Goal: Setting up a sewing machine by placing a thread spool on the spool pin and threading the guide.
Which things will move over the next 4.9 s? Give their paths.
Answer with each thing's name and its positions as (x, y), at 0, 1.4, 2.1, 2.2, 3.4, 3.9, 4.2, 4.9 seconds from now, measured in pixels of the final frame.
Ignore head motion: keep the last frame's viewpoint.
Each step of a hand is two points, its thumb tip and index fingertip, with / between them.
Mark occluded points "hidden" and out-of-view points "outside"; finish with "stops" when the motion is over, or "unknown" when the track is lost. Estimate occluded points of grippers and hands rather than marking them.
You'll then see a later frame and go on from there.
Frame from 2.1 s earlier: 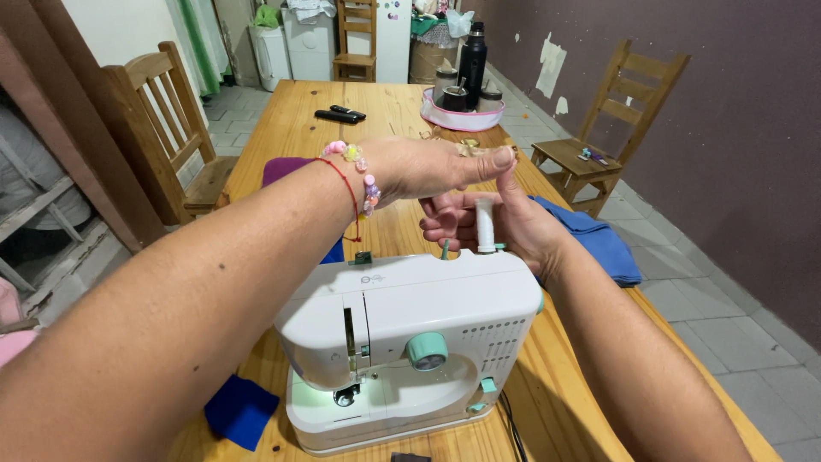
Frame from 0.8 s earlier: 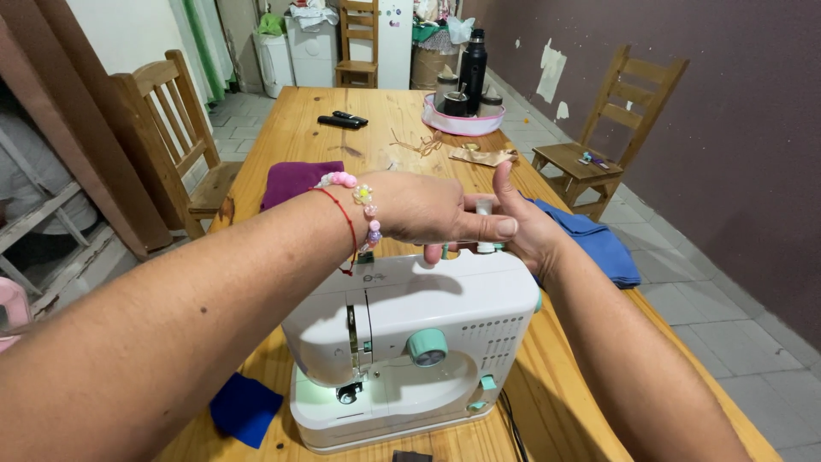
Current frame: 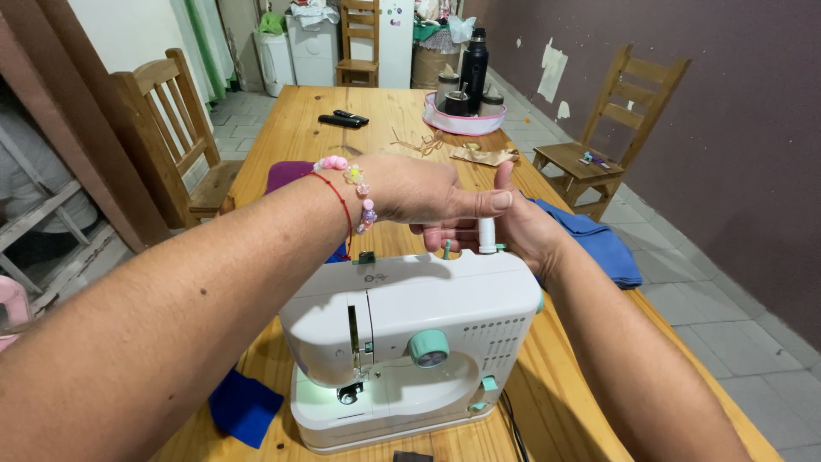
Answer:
left hand: (524, 190)/(453, 250) (526, 216)/(472, 258) (520, 171)/(454, 230) (522, 173)/(457, 231) (529, 182)/(459, 239) (518, 206)/(463, 253) (495, 210)/(445, 254) (500, 201)/(438, 236)
right hand: (508, 154)/(427, 220) (498, 158)/(438, 204) (505, 158)/(430, 216) (505, 156)/(430, 215) (507, 158)/(435, 223) (502, 154)/(423, 216) stops

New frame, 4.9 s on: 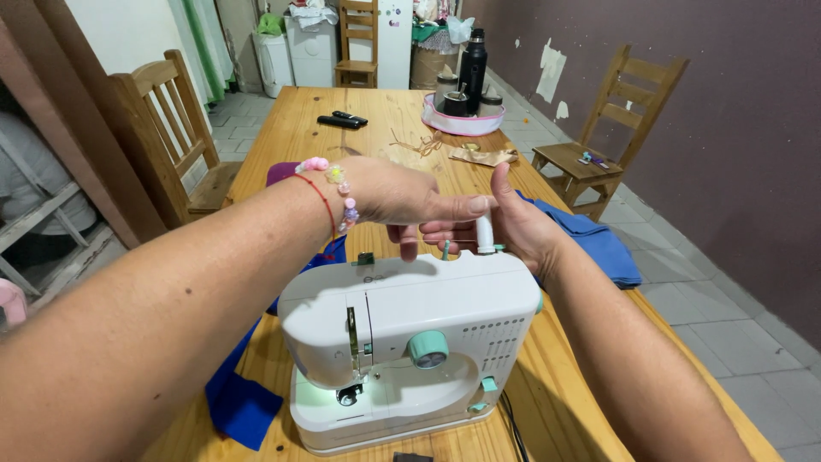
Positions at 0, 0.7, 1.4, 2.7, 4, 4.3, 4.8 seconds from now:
white thread strand: (449, 241) hidden hidden (447, 235) hidden (452, 229) (433, 239)
left hand: (501, 204)/(439, 238) (535, 184)/(470, 240) (538, 185)/(483, 230) (489, 190)/(439, 237) (523, 171)/(473, 220) (487, 179)/(448, 226) (454, 188)/(415, 217)

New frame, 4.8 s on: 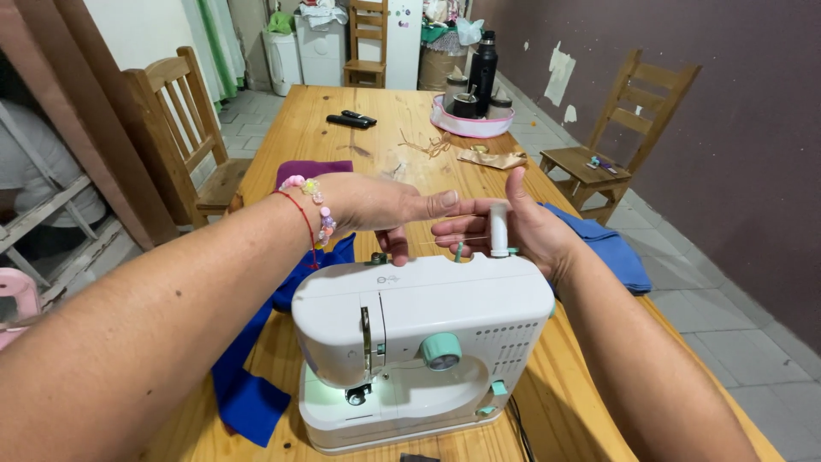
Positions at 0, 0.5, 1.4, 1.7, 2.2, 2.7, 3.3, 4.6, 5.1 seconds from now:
white thread strand: (446, 240) (464, 235) hidden hidden (467, 227) (442, 240) (469, 233) hidden (451, 236)
left hand: (471, 190)/(428, 218) (504, 176)/(459, 223) (566, 171)/(523, 200) (566, 165)/(517, 186) (515, 176)/(466, 208) (451, 184)/(419, 217) (506, 175)/(473, 227) (518, 157)/(486, 197) (474, 177)/(437, 214)

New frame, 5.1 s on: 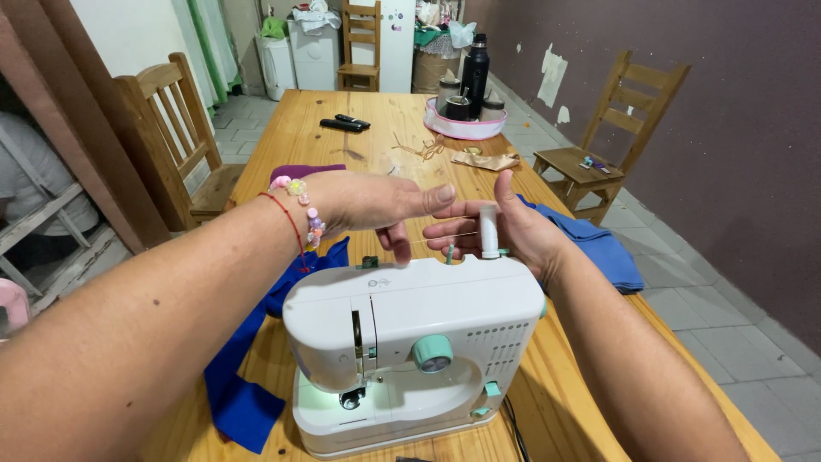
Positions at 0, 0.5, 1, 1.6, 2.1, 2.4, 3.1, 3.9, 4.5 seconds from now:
white thread strand: (443, 239) (438, 245) (447, 244) (458, 235) (458, 235) (458, 236) (459, 236) (437, 250) (444, 248)
left hand: (463, 180)/(429, 217) (453, 191)/(413, 219) (476, 198)/(434, 225) (504, 176)/(457, 225) (516, 162)/(468, 206) (532, 154)/(498, 190) (493, 179)/(458, 225) (466, 203)/(422, 226) (483, 214)/(436, 240)

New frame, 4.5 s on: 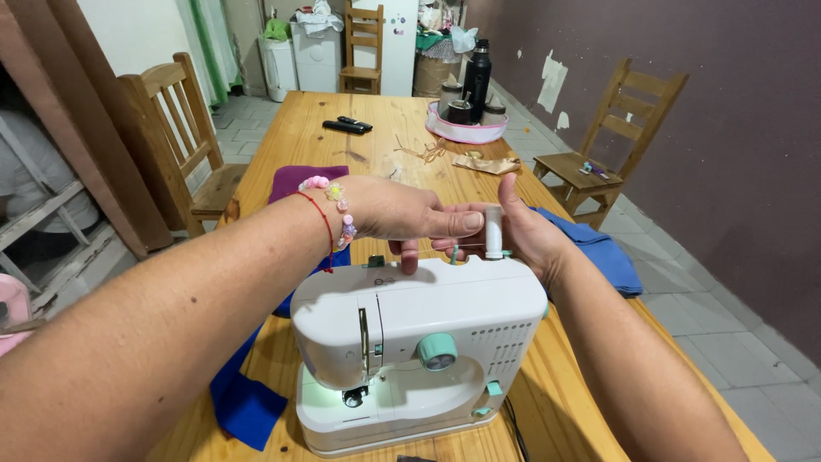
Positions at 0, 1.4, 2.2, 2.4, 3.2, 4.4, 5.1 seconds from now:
white thread strand: (449, 248) (467, 248) (467, 248) (464, 249) (465, 245) (471, 237) (476, 233)
left hand: (489, 214)/(440, 240) (509, 194)/(459, 214) (502, 190)/(459, 241) (506, 205)/(466, 246) (432, 248)/(433, 234) (442, 231)/(436, 239) (448, 230)/(442, 234)

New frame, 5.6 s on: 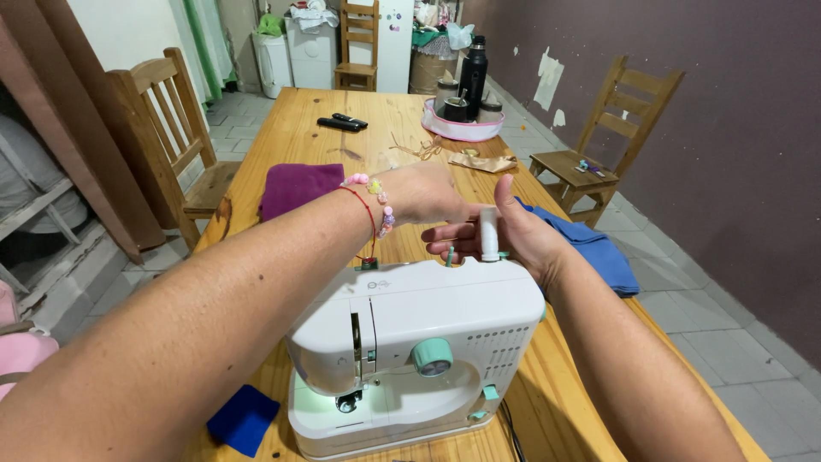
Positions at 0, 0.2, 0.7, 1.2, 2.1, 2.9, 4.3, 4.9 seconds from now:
left hand: (457, 229)/(452, 214) (458, 226)/(454, 212) (453, 229)/(456, 214) (457, 226)/(457, 214) (445, 230)/(439, 236) (438, 246)/(441, 255) (433, 265)/(444, 258) (429, 260)/(441, 247)

